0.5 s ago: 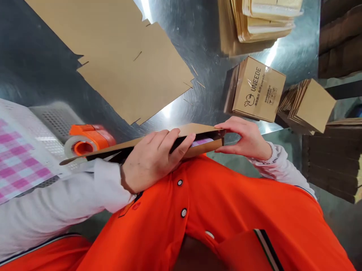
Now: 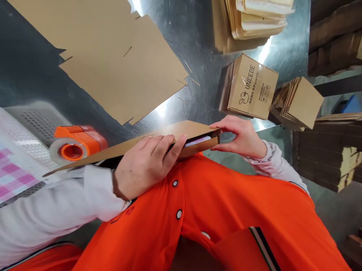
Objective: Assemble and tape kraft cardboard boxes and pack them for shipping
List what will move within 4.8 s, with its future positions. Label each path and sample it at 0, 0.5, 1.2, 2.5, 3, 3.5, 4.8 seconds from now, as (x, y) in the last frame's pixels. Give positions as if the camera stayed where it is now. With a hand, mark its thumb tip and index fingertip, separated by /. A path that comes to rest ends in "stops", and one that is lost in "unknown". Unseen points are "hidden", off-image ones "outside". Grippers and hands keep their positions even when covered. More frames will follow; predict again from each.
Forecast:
flat kraft cardboard box: (161, 137) (174, 138) (147, 160) (121, 158) (159, 127) (158, 137) (170, 147)
left hand: (171, 153)/(187, 137) (175, 154)/(183, 134) (205, 122)/(207, 122) (202, 127)/(197, 127) (20, 164)/(38, 137) (94, 177)/(66, 150) (124, 171)/(116, 158)
right hand: (210, 149)/(208, 129) (209, 147)/(207, 126) (204, 146)/(201, 126) (201, 126)/(193, 111) (203, 122)/(201, 108) (207, 125)/(207, 111) (222, 140)/(215, 124)

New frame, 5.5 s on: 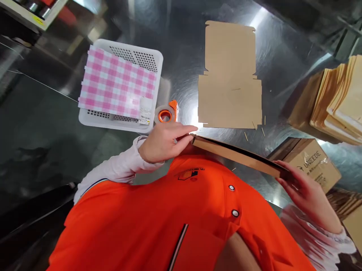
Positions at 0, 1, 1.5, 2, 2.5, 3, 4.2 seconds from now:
flat kraft cardboard box: (238, 154) (240, 152) (235, 157) (237, 131) (233, 128) (230, 130) (237, 130)
left hand: (191, 134)/(197, 133) (194, 134)/(194, 129) (191, 154)/(194, 143) (203, 114)/(208, 101) (205, 113)/(212, 102) (204, 113)/(209, 94) (248, 127)/(246, 113)
right hand: (277, 178)/(274, 162) (273, 174)/(271, 158) (272, 175)/(270, 161) (271, 145)/(272, 130) (265, 141)/(265, 128) (265, 139)/(264, 127) (272, 141)/(273, 124)

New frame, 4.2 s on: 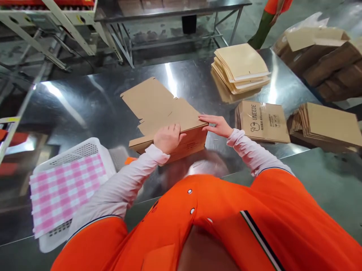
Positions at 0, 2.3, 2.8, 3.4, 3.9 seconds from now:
flat kraft cardboard box: (178, 142) (182, 148) (180, 160) (212, 162) (213, 163)
left hand: (183, 133)/(177, 126) (155, 151)/(151, 142) (149, 170)/(147, 159) (216, 167)/(209, 154) (214, 166)/(208, 158)
right hand: (201, 130)/(195, 119) (208, 125)/(204, 112) (214, 148)/(216, 133) (214, 168)/(215, 150) (216, 170)/(209, 158)

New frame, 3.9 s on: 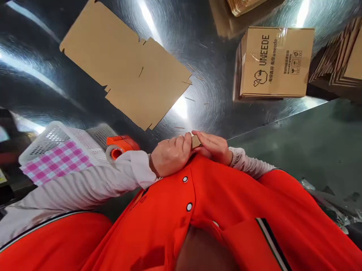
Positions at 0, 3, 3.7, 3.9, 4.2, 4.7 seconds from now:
flat kraft cardboard box: (194, 142) (163, 123) (168, 127) (166, 129) (170, 120) (171, 102)
orange tape dispenser: (119, 148) hidden (135, 138) (150, 148) (159, 132) (173, 119)
right hand: (197, 150)/(190, 135) (178, 116)/(164, 110) (173, 126)/(168, 126) (174, 127)/(169, 123) (173, 115)/(152, 104) (177, 91)/(156, 73)

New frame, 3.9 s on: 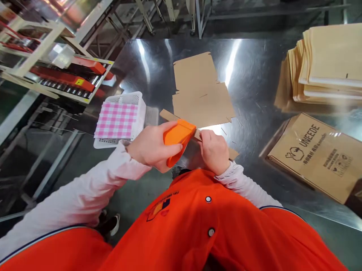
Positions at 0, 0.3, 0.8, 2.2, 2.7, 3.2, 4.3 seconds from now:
flat kraft cardboard box: (196, 137) (202, 133) (211, 124) (193, 148) (194, 149) (191, 148) (203, 149)
orange tape dispenser: (177, 141) (185, 135) (198, 134) hidden (174, 185) (180, 181) (206, 153)
left hand: (178, 144)/(178, 125) (186, 150)/(180, 126) (200, 147)/(198, 129) unknown
right hand: (202, 139)/(200, 135) (207, 131)/(200, 117) (220, 119)/(215, 103) (192, 183)/(195, 163) (192, 176)/(195, 162) (192, 175)/(187, 163) (210, 136)/(214, 130)

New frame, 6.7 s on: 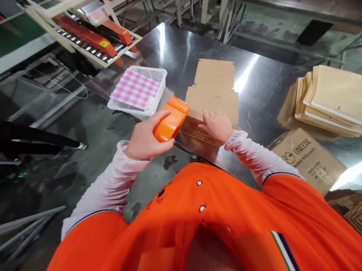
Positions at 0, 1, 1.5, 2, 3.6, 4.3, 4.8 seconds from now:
flat kraft cardboard box: (198, 126) (224, 125) (219, 128) (220, 134) (206, 147) (210, 148) (216, 147)
orange tape dispenser: (171, 120) (202, 132) (221, 106) (217, 119) (223, 140) (187, 170) (192, 168)
left hand: (174, 139)/(169, 112) (202, 146)/(202, 125) (235, 97)/(229, 93) (221, 117)/(223, 109) (225, 143)/(221, 140) (183, 182)/(187, 167) (187, 179)/(193, 169)
right hand: (199, 124)/(203, 114) (231, 124)/(232, 113) (230, 132)/(227, 123) (226, 133)/(230, 127) (218, 127)/(220, 131) (221, 128)/(224, 132) (220, 126)/(224, 132)

